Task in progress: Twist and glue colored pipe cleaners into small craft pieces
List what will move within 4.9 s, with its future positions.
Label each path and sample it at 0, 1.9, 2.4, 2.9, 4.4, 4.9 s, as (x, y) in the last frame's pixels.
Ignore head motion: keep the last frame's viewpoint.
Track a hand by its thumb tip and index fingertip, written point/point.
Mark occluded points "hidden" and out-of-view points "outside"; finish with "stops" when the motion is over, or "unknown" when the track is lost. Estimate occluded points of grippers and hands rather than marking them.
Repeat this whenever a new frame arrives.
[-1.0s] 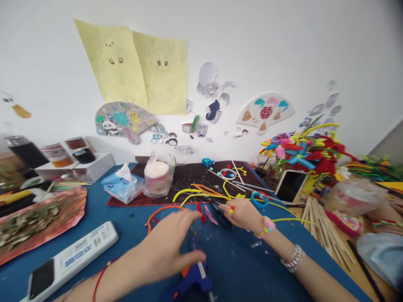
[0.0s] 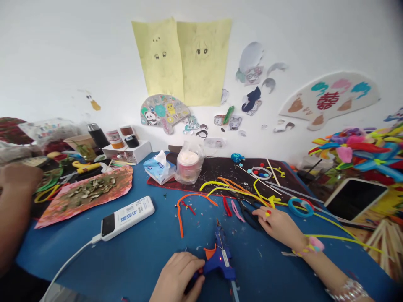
blue hot glue gun: (219, 258) hidden hidden (155, 232) (154, 234) hidden

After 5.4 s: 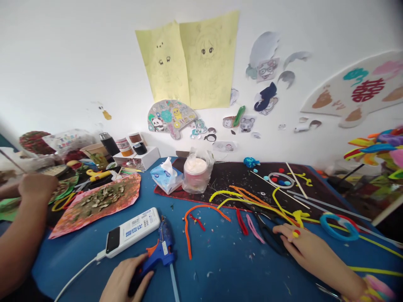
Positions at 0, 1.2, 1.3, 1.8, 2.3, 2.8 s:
blue hot glue gun: hidden (162, 258) (156, 253) (170, 240) (169, 243) (169, 243)
white power bank: (132, 232) (132, 232) (132, 232) (132, 232) (138, 228) (135, 220)

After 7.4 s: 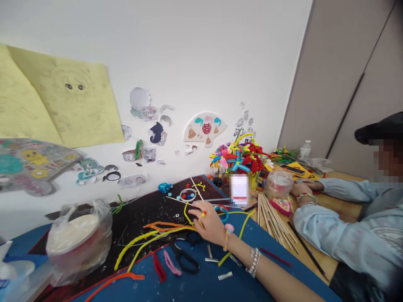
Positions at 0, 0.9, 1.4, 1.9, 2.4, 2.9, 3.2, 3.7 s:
twisted orange pipe cleaner: (165, 224) (165, 224) (156, 211) (143, 214) (105, 221) (72, 230) (63, 294) outside
right hand: (198, 219)/(190, 213) (171, 223)/(169, 222) (160, 213)/(161, 217) (142, 217)/(147, 215) (132, 221)/(132, 216) (138, 215)/(137, 214) (142, 217)/(142, 216) (100, 245)/(94, 261)

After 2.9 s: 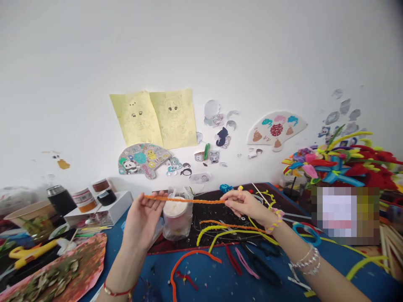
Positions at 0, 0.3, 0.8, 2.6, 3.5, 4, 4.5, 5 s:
black-handled scissors: (259, 261) (259, 261) (259, 261) (263, 260) (234, 196) (234, 202) (212, 237) (207, 237)
twisted orange pipe cleaner: (189, 200) (202, 237) (213, 253) (183, 283) (182, 264) (185, 253) (173, 225) (177, 228)
left hand: (147, 197)/(145, 202) (171, 199)/(169, 207) (203, 218)/(205, 220) (176, 214)/(175, 209) (189, 213)/(188, 216) (193, 217)/(188, 212) (185, 216)/(187, 215) (189, 223)/(190, 230)
right hand: (227, 202)/(223, 202) (246, 203)/(242, 202) (220, 214)/(212, 224) (257, 257)/(258, 248) (247, 197)/(233, 208) (229, 246)/(222, 221) (214, 275)/(211, 252) (207, 273)/(207, 255)

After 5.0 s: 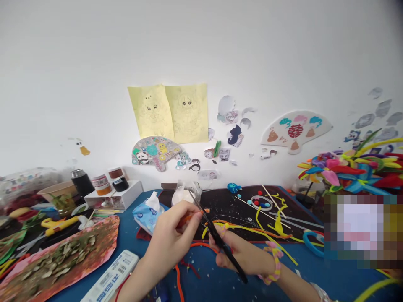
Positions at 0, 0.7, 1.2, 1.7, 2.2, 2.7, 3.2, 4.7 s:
black-handled scissors: (213, 231) (208, 228) (208, 228) (208, 228) (208, 228) (229, 201) (238, 208) (237, 213)
twisted orange pipe cleaner: (186, 218) (187, 221) (188, 220) (189, 220) (187, 221) (187, 248) (240, 270) (240, 270)
left hand: (199, 214)/(198, 221) (199, 213)/(197, 224) (201, 213)/(198, 225) (201, 212)/(198, 224) (199, 209)/(198, 218) (192, 204)/(193, 207) (210, 217)/(209, 211) (186, 201)/(177, 192)
right hand: (212, 263)/(213, 248) (208, 259)/(207, 260) (207, 260)/(210, 262) unknown

